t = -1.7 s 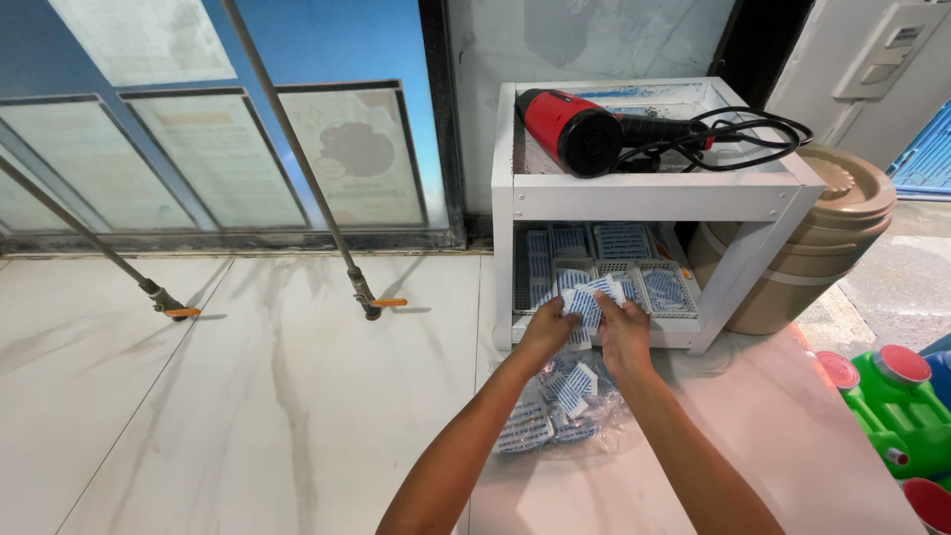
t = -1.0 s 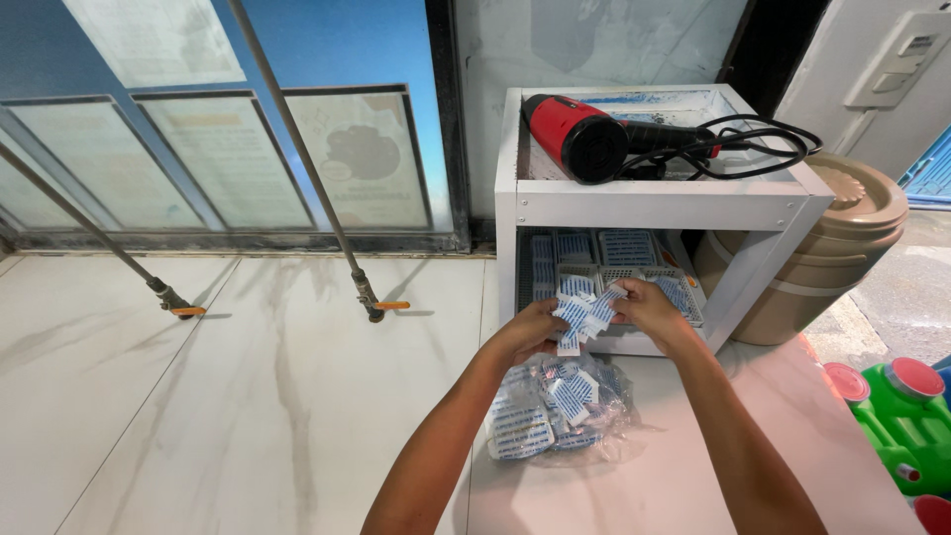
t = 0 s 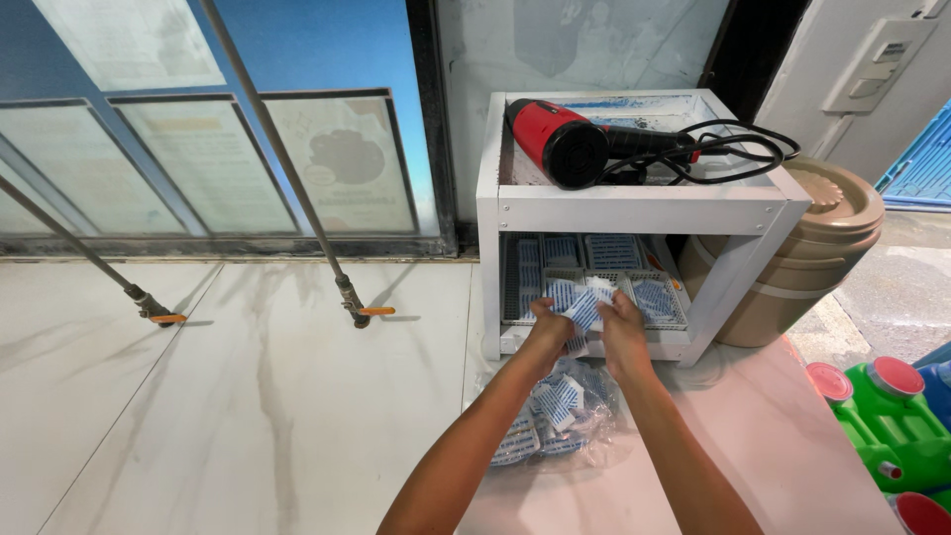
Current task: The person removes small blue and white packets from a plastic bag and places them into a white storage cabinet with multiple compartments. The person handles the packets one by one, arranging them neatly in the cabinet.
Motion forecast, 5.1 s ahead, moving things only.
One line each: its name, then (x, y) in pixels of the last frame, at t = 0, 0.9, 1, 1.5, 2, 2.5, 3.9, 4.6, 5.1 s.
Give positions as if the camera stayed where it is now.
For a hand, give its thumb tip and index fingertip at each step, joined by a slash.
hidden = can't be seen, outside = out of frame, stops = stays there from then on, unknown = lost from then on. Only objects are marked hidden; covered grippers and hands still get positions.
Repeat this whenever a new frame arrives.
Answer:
bunch of blue and white packets: (582, 306) (600, 289) (598, 285) (596, 293) (601, 300) stops
bunch of blue and white packets: hidden hidden hidden hidden hidden hidden (547, 387) (556, 351) (583, 334)
clear plastic bag of packets: (550, 415) (550, 415) (550, 415) (550, 415) (543, 395) (549, 419) stops
left hand: (569, 330)/(553, 304) (587, 289)/(589, 275) (584, 285)/(588, 271) (541, 309)/(543, 289) (551, 396)/(553, 368) (547, 399)/(553, 379) (535, 389)/(542, 366) (540, 364)/(540, 313) (577, 344)/(572, 311)
right hand: (598, 304)/(593, 296) (605, 296)/(609, 282) (609, 289)/(610, 276) (608, 295)/(614, 289) (623, 305)/(614, 300) (582, 395)/(568, 380) (555, 399)/(556, 382) (570, 369)/(579, 317) (584, 344)/(593, 319)

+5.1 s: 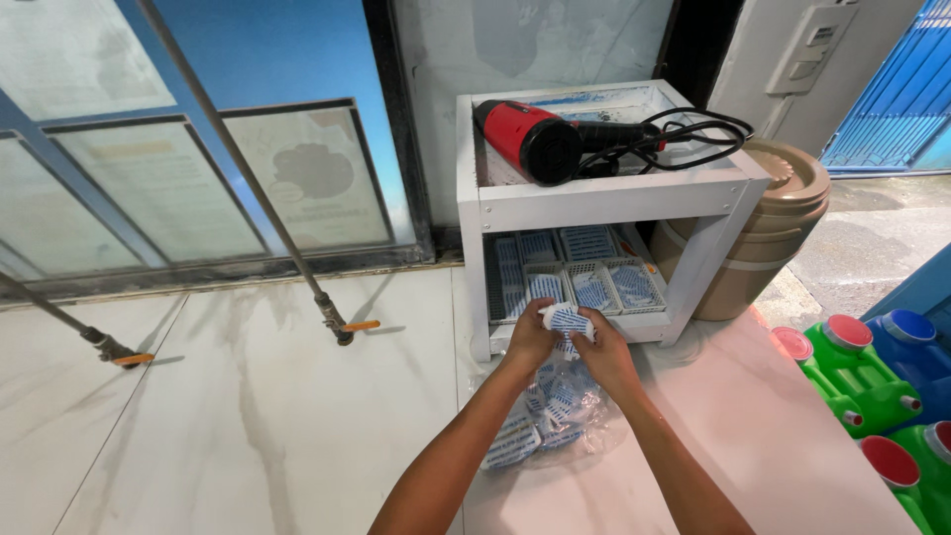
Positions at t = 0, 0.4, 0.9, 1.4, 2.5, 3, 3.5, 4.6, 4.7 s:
bunch of blue and white packets: (568, 324) (600, 278) (591, 288) (608, 284) hidden hidden hidden hidden hidden
left hand: (563, 335)/(555, 303) (554, 309)/(541, 289) (508, 324)/(501, 308) (506, 331)/(499, 310) (530, 380)/(539, 374) (526, 395)/(539, 383) (539, 413)/(539, 388) (535, 402)/(553, 365) (538, 397)/(555, 361)
right hand: (571, 334)/(577, 308) (605, 281)/(614, 263) (606, 271)/(606, 265) (628, 283)/(626, 268) (597, 290)/(594, 286) (589, 291)/(589, 274) (566, 412)/(559, 400) (569, 389)/(575, 394) (568, 388)/(571, 391)

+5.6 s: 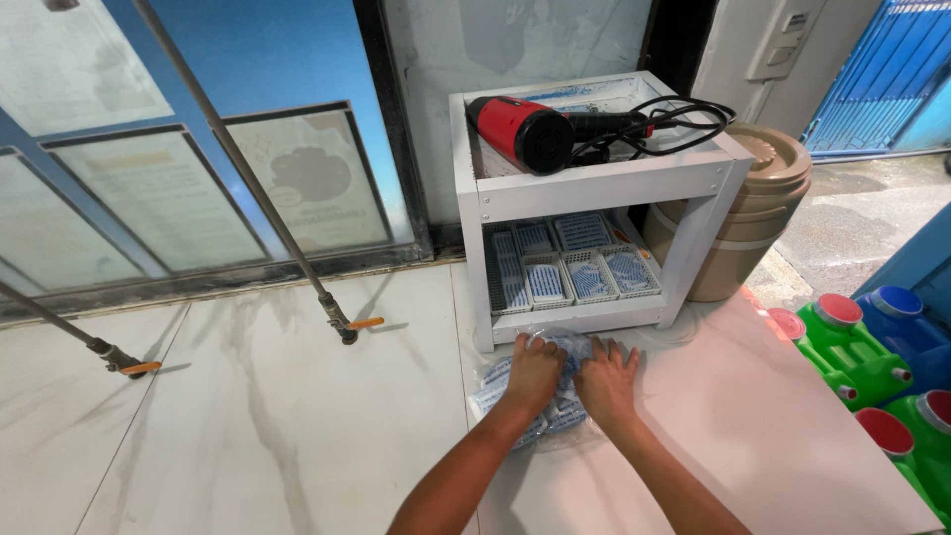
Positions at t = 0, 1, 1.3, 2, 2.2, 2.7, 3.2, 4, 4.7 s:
bunch of blue and white packets: hidden (559, 313) (562, 320) (545, 325) (543, 324) (557, 306) (555, 316) (560, 315) (553, 314)
left hand: (553, 362)/(560, 357) (544, 310)/(532, 295) (539, 309)/(539, 301) (521, 303)/(520, 297) (502, 301)/(500, 293) (538, 314)/(533, 295) (545, 322)/(537, 302) (549, 328)/(541, 310) (542, 317)/(546, 304)
right hand: (578, 378)/(585, 371) (577, 322)/(564, 316) (583, 320)/(575, 313) (558, 340)/(551, 332) (570, 344)/(564, 334) (575, 320)/(567, 306) (571, 299)/(567, 295) (581, 286)/(584, 280) (565, 298)/(563, 287)

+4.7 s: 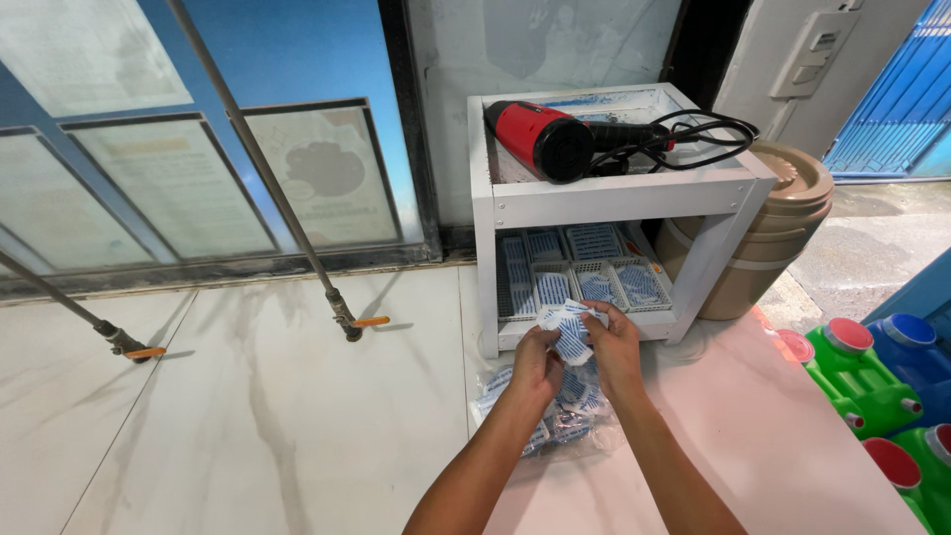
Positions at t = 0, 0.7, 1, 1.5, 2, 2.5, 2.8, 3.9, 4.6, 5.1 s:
bunch of blue and white packets: (569, 330) (566, 317) (575, 307) (598, 292) (606, 278) (592, 286) (592, 287) (599, 294) stops
left hand: (556, 332)/(562, 319) (562, 323)/(561, 306) (570, 315)/(563, 304) (585, 308)/(582, 289) (567, 276)/(553, 268) (520, 305)/(520, 293) (545, 340)/(555, 332) (542, 406)/(551, 381) (545, 387)/(556, 371) (556, 387)/(564, 370)
right hand: (582, 315)/(581, 303) (584, 323)/(587, 307) (599, 317)/(598, 309) (602, 312)/(606, 289) (613, 282)/(617, 266) (596, 286)/(603, 284) (597, 304)/(592, 289) (581, 409)/(581, 398) (579, 402)/(584, 385) (588, 394)/(589, 390)

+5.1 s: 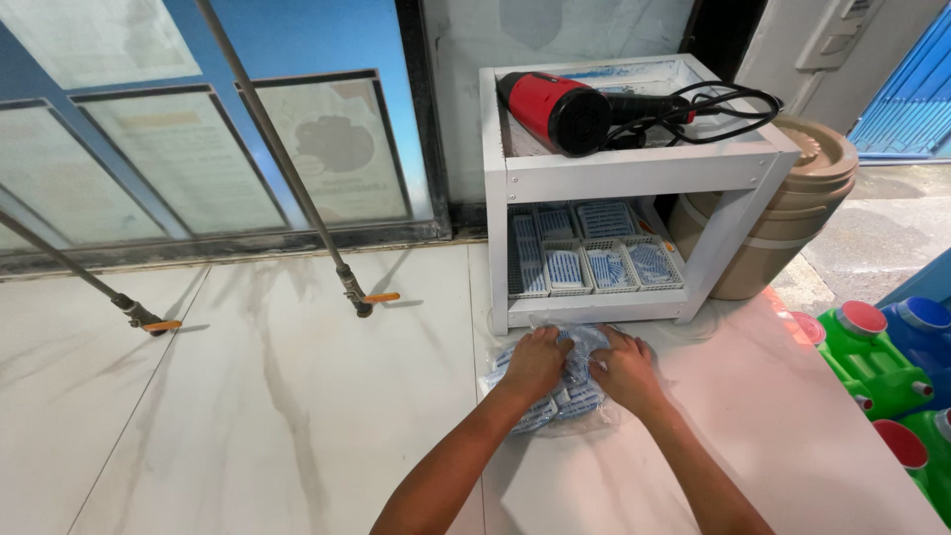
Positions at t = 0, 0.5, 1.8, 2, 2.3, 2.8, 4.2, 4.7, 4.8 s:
bunch of blue and white packets: hidden (575, 330) (558, 332) (556, 325) (564, 314) (582, 315) (577, 307) (584, 303) (586, 301)
left hand: (561, 362)/(569, 344) (571, 341)/(564, 325) (543, 337)/(546, 330) (549, 328)/(549, 318) (552, 323)/(557, 313) (568, 334)/(566, 328) (561, 323)/(558, 307) (566, 311)/(575, 298) (569, 307)/(576, 308)
right hand: (593, 369)/(594, 364) (588, 327)/(577, 328) (591, 311)/(590, 302) (571, 318)/(567, 313) (570, 310)/(574, 302) (599, 299)/(597, 294) (606, 296)/(607, 290) stops

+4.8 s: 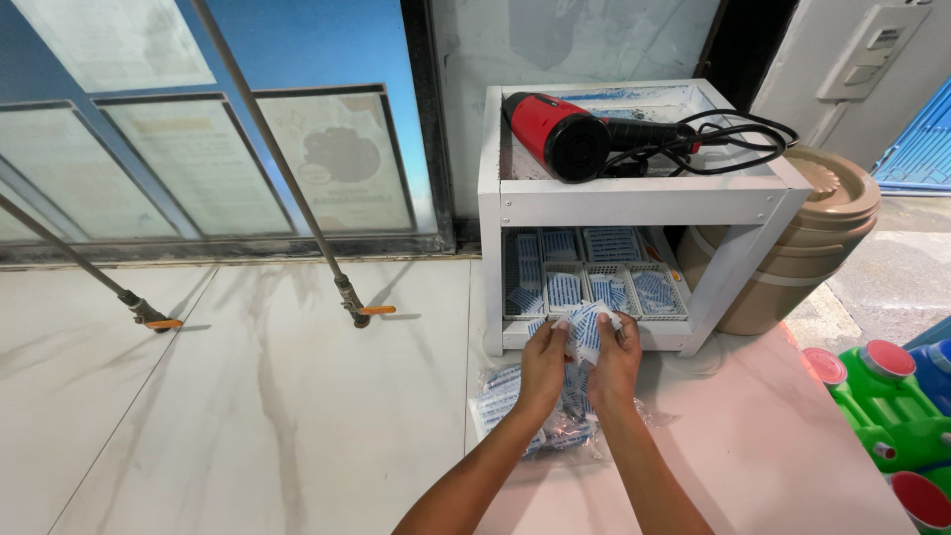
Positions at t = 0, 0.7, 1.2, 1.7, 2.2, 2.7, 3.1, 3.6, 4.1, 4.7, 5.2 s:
bunch of blue and white packets: (584, 328) (571, 321) (578, 315) (566, 338) (612, 329) (616, 296) (611, 289) (632, 278) (658, 284) (637, 279) (637, 288)
clear plastic bag of packets: (548, 413) (548, 413) (548, 413) (548, 413) (548, 413) (558, 405) (558, 401) (567, 397) stops
left hand: (566, 333)/(574, 334) (544, 317)/(554, 314) (562, 326)/(569, 317) (560, 352)/(558, 335) (568, 329)/(567, 313) (495, 357)/(495, 346) (508, 367)/(502, 356) (533, 333)/(532, 332) (617, 306)/(622, 294) (615, 306)/(617, 294) (611, 308)/(603, 307)
right hand: (605, 318)/(605, 314) (593, 313)/(592, 306) (577, 318)/(594, 297) (583, 345)/(584, 328) (618, 337)/(627, 313) (622, 288)/(624, 282) (619, 296)/(623, 281) (645, 280)/(648, 274) (664, 289)/(666, 284) (649, 282)/(652, 271) (649, 290)/(652, 277)

